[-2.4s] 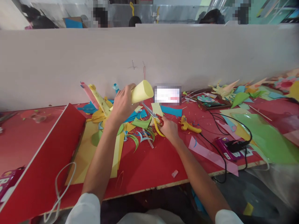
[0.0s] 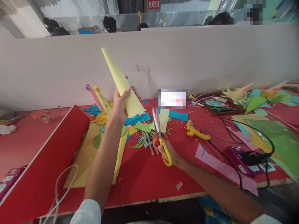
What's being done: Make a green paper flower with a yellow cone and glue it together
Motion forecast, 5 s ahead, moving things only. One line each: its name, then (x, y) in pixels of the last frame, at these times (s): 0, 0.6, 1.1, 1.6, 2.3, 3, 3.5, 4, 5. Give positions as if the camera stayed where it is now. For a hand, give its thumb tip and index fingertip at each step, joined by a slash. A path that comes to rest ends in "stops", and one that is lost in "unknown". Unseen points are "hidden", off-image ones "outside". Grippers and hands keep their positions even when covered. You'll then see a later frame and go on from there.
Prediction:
pale yellow paper cone: (123, 86) (126, 84) (128, 86) (124, 88) (120, 88) (126, 87) (125, 87) (126, 85) (128, 81)
left hand: (131, 88)/(129, 80) (137, 88)/(132, 80) (139, 90)/(133, 81) (132, 92)/(128, 81) (128, 89)/(121, 77) (135, 91)/(131, 81) (134, 90)/(128, 84) unknown
right hand: (158, 146)/(155, 148) (153, 146)/(157, 150) (152, 147)/(157, 151) (157, 150)/(156, 149) (153, 150)/(157, 151) (153, 150)/(159, 151) (157, 152)/(156, 152) stops

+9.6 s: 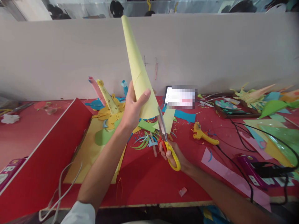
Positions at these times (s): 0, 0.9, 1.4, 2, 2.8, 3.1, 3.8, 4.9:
pale yellow paper cone: (138, 71) (137, 69) (133, 70) (136, 71) (133, 70) (128, 74) (137, 72) (134, 74)
left hand: (150, 89)/(146, 82) (151, 92)/(149, 80) (146, 90)/(141, 79) (150, 91)/(144, 80) (150, 91)/(140, 77) (144, 90)/(137, 77) (150, 90)/(143, 77) (149, 91)/(140, 78)
right hand: (165, 152)/(162, 152) (165, 152)/(163, 153) (166, 153)/(160, 151) (164, 152)/(163, 152) (165, 151)/(162, 150) (164, 151)/(162, 151) (161, 150)/(162, 152) (157, 151)/(163, 153)

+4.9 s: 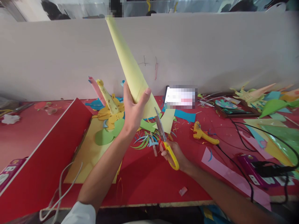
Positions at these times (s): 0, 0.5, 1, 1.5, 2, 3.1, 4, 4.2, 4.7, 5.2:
pale yellow paper cone: (134, 73) (127, 75) (164, 115) (168, 114) (168, 112) (167, 114) (164, 116) (169, 112) (168, 113) (168, 114)
yellow-handled scissors: (165, 141) (163, 130) (166, 137) stops
left hand: (149, 91)/(140, 78) (140, 87)/(135, 77) (163, 125)/(163, 112) (149, 101)/(144, 112) (146, 107)/(150, 108) (155, 108)/(155, 110) (151, 104)/(147, 113) (154, 106)/(153, 112) (153, 105)/(150, 111) (153, 102)/(148, 112)
right hand: (157, 151)/(163, 152) (164, 137)/(169, 135) (163, 117)/(161, 112) (177, 112)/(175, 117) (173, 113)/(173, 116) (174, 113)/(173, 114) (173, 116)/(170, 117) (178, 112)/(176, 115) (178, 116)/(181, 114) (176, 115)/(177, 111)

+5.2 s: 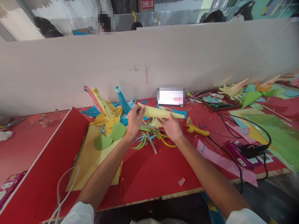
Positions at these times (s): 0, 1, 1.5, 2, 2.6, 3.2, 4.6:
right hand: (168, 113)/(169, 110) (174, 110)/(172, 108) (167, 114)/(171, 108) (170, 112)/(171, 110) (167, 113)/(169, 112) (165, 116)/(167, 111) (170, 112)/(172, 111)

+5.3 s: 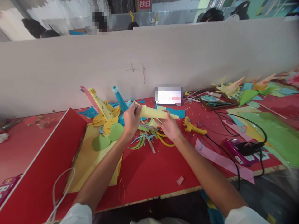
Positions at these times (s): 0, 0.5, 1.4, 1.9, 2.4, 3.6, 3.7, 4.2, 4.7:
pale yellow paper cone: (156, 113) (156, 112) (160, 111) (157, 112) (158, 112) (170, 126) (169, 127) (153, 151) (156, 148)
green paper circles: (108, 137) (108, 137) (108, 137) (108, 137) (108, 137) (111, 136) (113, 135) (133, 128) (138, 131)
left hand: (142, 104)/(139, 113) (140, 102)/(139, 110) (143, 104)/(142, 108) (141, 103)/(137, 112) (142, 102)/(138, 110) (121, 133)/(116, 122) (120, 131)/(118, 121) (130, 123)/(127, 131) (140, 129)/(133, 122)
right hand: (167, 112)/(166, 112) (167, 113)/(170, 108) (169, 112)/(171, 112) (165, 114)/(167, 110) (165, 113)/(171, 116) (175, 111)/(170, 114) (172, 112)/(167, 116) (148, 137)/(145, 133) (151, 131)/(149, 131)

